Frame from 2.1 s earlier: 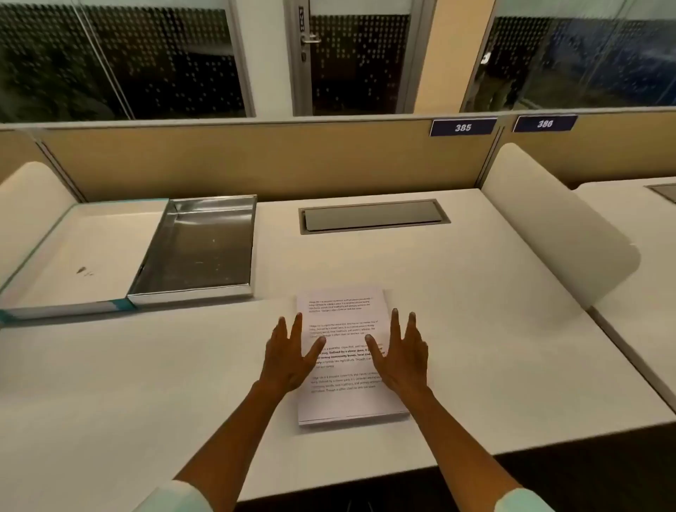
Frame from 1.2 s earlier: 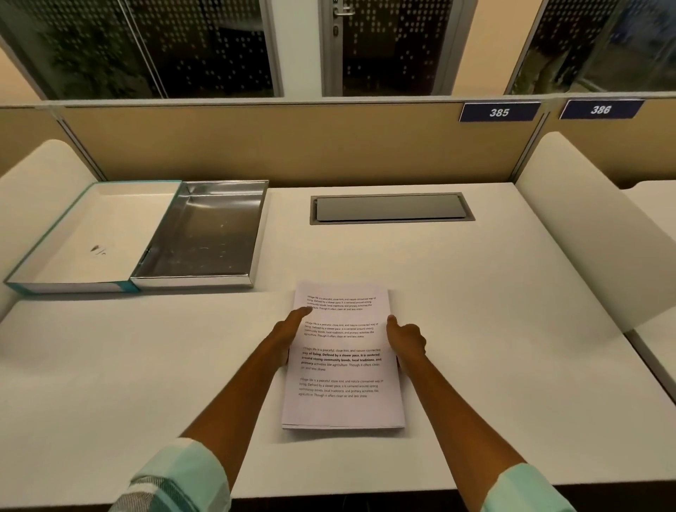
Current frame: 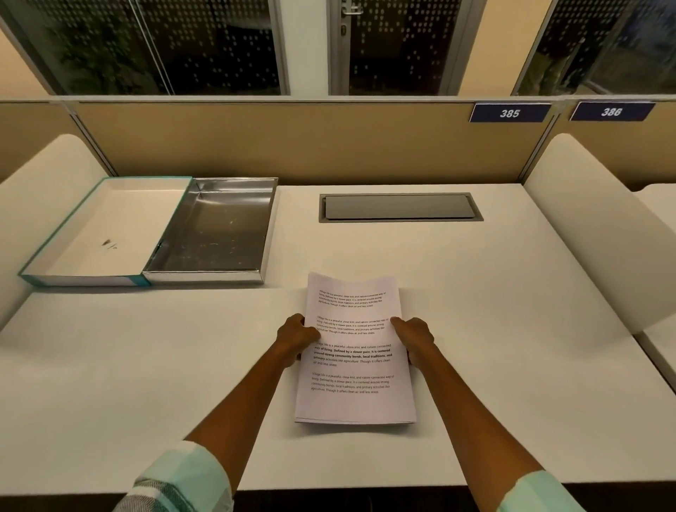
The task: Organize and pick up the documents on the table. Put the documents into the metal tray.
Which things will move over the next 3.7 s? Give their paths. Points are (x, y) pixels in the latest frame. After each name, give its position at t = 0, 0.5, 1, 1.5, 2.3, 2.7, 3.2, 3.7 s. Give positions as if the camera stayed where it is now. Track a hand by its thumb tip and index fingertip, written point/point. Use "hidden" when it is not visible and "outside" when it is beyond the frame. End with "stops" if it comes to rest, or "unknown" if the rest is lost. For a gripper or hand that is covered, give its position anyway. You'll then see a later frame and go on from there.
stack of printed documents: (354, 346) (351, 343) (345, 273) (346, 280) (343, 273) (303, 253) (227, 229) (214, 220)
left hand: (321, 335)/(314, 327) (313, 337)/(306, 329) (299, 286)/(291, 269) (296, 297)/(293, 284) (293, 295)/(292, 282) (256, 271)/(256, 263) (184, 231)/(184, 237) (176, 217)/(174, 223)
right hand: (392, 320)/(396, 331) (389, 328)/(393, 330) (391, 273)/(396, 264) (391, 292)/(398, 280) (387, 293)/(389, 281) (345, 264)/(349, 254) (264, 232)/(271, 232) (244, 223)/(252, 225)

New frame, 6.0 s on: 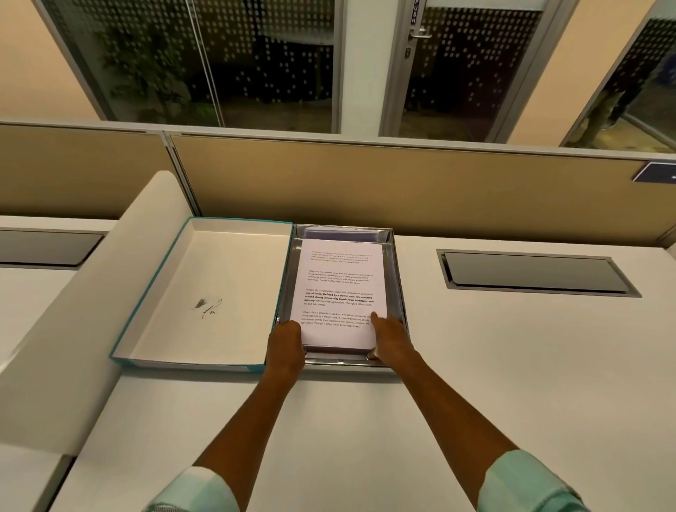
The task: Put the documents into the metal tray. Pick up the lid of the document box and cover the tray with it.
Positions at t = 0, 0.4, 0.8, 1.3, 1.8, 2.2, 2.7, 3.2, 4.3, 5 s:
teal and white box lid: (211, 292) (211, 292) (211, 292) (211, 292) (211, 292) (211, 292) (217, 293) (201, 268) (339, 278) (343, 291)
left hand: (310, 341)/(301, 335) (309, 341)/(301, 334) (306, 339)/(301, 328) (311, 338)/(303, 324) (271, 296)/(257, 288) (162, 345)/(174, 354) (191, 363)/(193, 376) (219, 334)/(210, 328) (296, 359)/(286, 318) (279, 348)/(267, 331)

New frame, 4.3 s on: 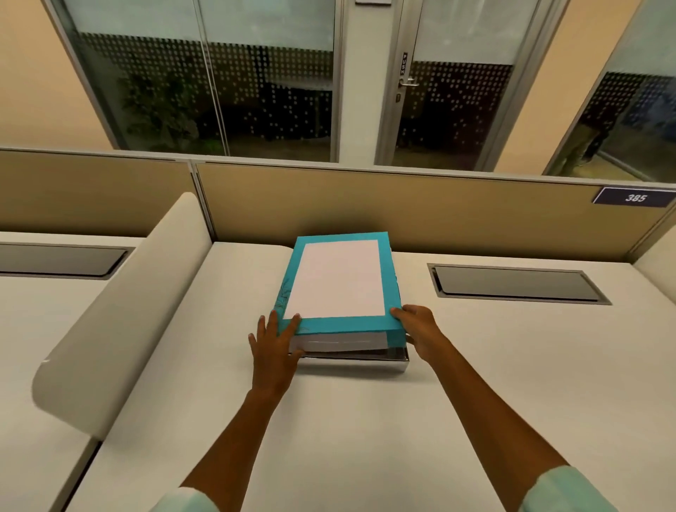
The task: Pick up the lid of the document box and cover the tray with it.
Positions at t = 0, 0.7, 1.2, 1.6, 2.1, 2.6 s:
teal and white box lid: (340, 285) (344, 297) stops
left hand: (304, 351)/(295, 315) (289, 342)/(278, 329) (310, 322)/(295, 299) (314, 306)/(301, 296) (325, 287)/(311, 267) (329, 280)/(312, 257)
right hand: (389, 308)/(394, 311) (401, 338)/(399, 337) (365, 315)/(382, 293) (363, 306)/(378, 295) (357, 280)/(374, 263) (361, 277)/(380, 256)

